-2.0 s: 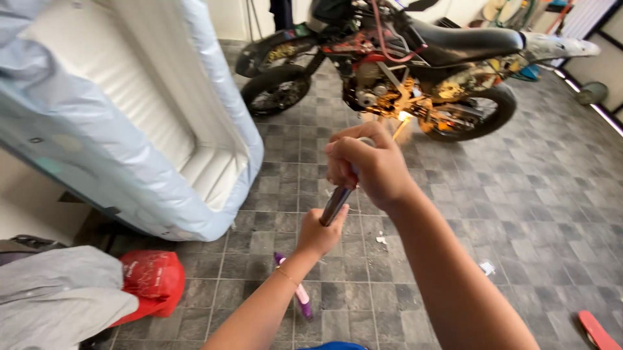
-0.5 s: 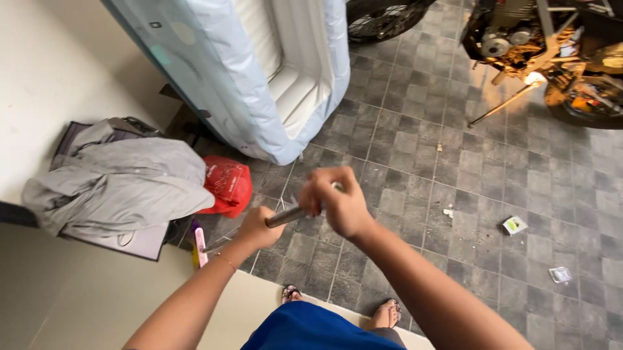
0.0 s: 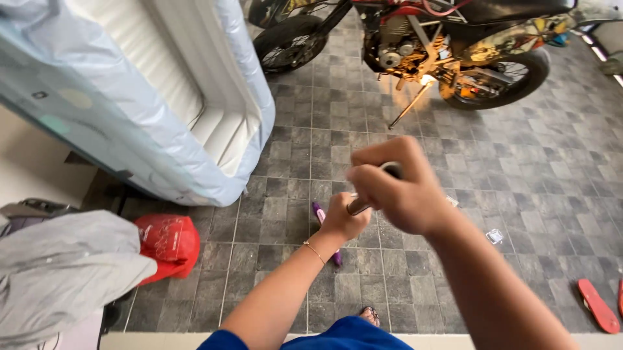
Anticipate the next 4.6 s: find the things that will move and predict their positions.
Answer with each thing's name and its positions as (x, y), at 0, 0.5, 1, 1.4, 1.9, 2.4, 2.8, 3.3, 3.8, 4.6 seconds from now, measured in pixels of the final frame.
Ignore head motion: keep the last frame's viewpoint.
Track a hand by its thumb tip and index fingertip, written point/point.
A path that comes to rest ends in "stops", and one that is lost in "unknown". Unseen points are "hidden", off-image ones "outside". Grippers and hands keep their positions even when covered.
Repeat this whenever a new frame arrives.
purple broom with metal handle: (348, 212) (320, 143) (332, 58) (296, 77) (309, 72) (339, 13) (355, 44) outside (432, 18) (450, 17)
left hand: (370, 201)/(363, 216) (342, 153)/(332, 162) (358, 71)/(352, 83) (317, 97)/(308, 106) (339, 95)/(325, 106) (369, 51)/(349, 56) (373, 72)/(364, 79) (428, 27)/(418, 35) (438, 52)/(428, 56) (431, 61)/(425, 63)
right hand: (356, 175)/(375, 196) (376, 72)/(377, 89) outside outside/(333, 9) outside outside outside outside outside outside

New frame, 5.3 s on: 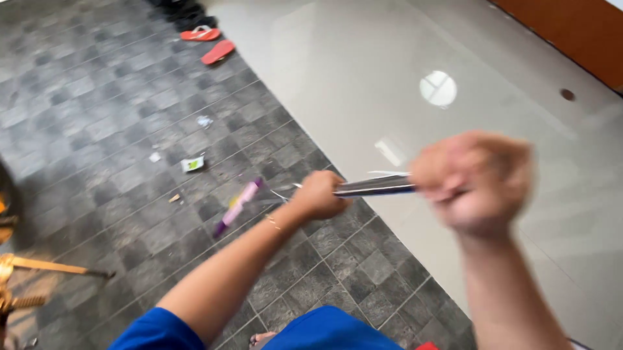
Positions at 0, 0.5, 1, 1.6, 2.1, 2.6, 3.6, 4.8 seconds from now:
purple broom with metal handle: (326, 192) (493, 244) (297, 164) (325, 84) (248, 59) outside outside outside
left hand: (348, 196)/(345, 199) (514, 248)/(506, 247) (305, 176)/(303, 176) (356, 104)/(342, 115) (264, 89)/(259, 93) outside/(344, 9) outside outside
right hand: (471, 149)/(452, 175) (509, 151)/(521, 187) (327, 137)/(322, 150) outside/(308, 5) outside/(279, 5) outside outside outside

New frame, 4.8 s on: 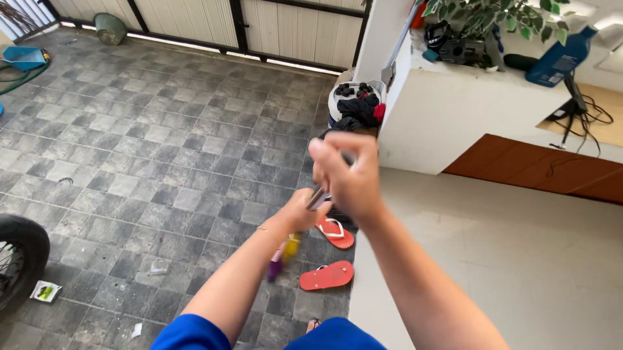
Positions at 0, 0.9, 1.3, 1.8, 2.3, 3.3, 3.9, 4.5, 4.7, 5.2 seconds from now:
purple broom with metal handle: (310, 207) (174, 141) (27, 179) (147, 259) (92, 124) outside outside outside outside outside
left hand: (331, 204)/(321, 209) (217, 133)/(212, 153) (102, 167)/(101, 198) (164, 255)/(175, 265) (119, 125)/(128, 134) outside (40, 246)/(49, 251) (22, 321)/(29, 330) outside (16, 191)/(24, 198)
right hand: (314, 144)/(325, 177) (78, 43)/(108, 65) outside (89, 180)/(128, 180) (6, 12)/(54, 21) outside outside outside outside outside

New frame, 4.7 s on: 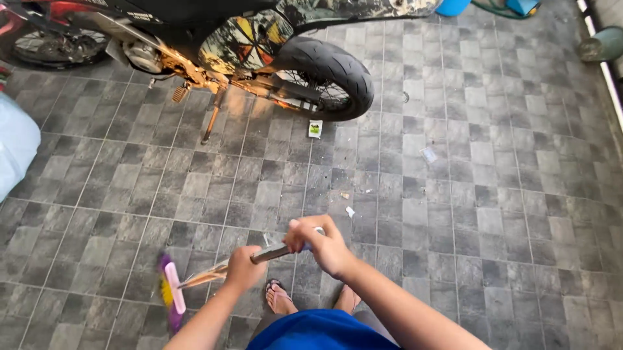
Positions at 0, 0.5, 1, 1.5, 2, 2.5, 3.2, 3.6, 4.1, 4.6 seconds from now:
purple broom with metal handle: (243, 262) (423, 181) (332, 165) (281, 150) (350, 166) (218, 166) (401, 95) (386, 97) (433, 21) (432, 27)
green and white packet: (314, 128) (314, 128) (314, 128) (314, 128) (329, 163) (375, 185) stops
left hand: (268, 252)/(262, 258) (443, 181)/(434, 186) (358, 173)/(353, 177) (308, 168)/(302, 171) (379, 202)/(376, 199) (253, 187)/(238, 186) (422, 111)/(419, 118) (395, 120)/(387, 123) (453, 60)/(434, 66) (445, 62)/(435, 66)
right hand: (298, 218)/(297, 240) (565, 131)/(570, 171) (495, 96)/(479, 124) (350, 125)/(348, 143) (425, 179)/(403, 207) (280, 131)/(272, 147) (488, 17)/(495, 53) (485, 23)/(474, 44) outside outside

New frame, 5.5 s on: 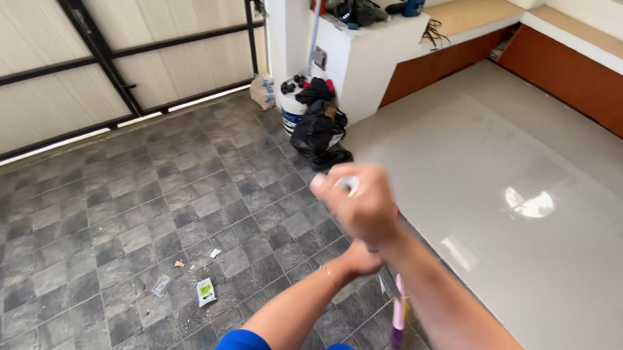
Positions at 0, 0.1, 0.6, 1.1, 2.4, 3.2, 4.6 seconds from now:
purple broom with metal handle: (375, 262) (367, 272) (240, 203) (322, 110) (260, 34) outside outside
left hand: (399, 247)/(399, 242) (391, 250)/(394, 249) (263, 205)/(258, 211) (346, 124)/(338, 135) (270, 50)/(270, 50) (247, 3)/(247, 8) (141, 2)/(146, 11)
right hand: (324, 185)/(332, 204) (309, 197)/(324, 217) (255, 149)/(264, 168) (348, 7)/(357, 37) outside outside outside

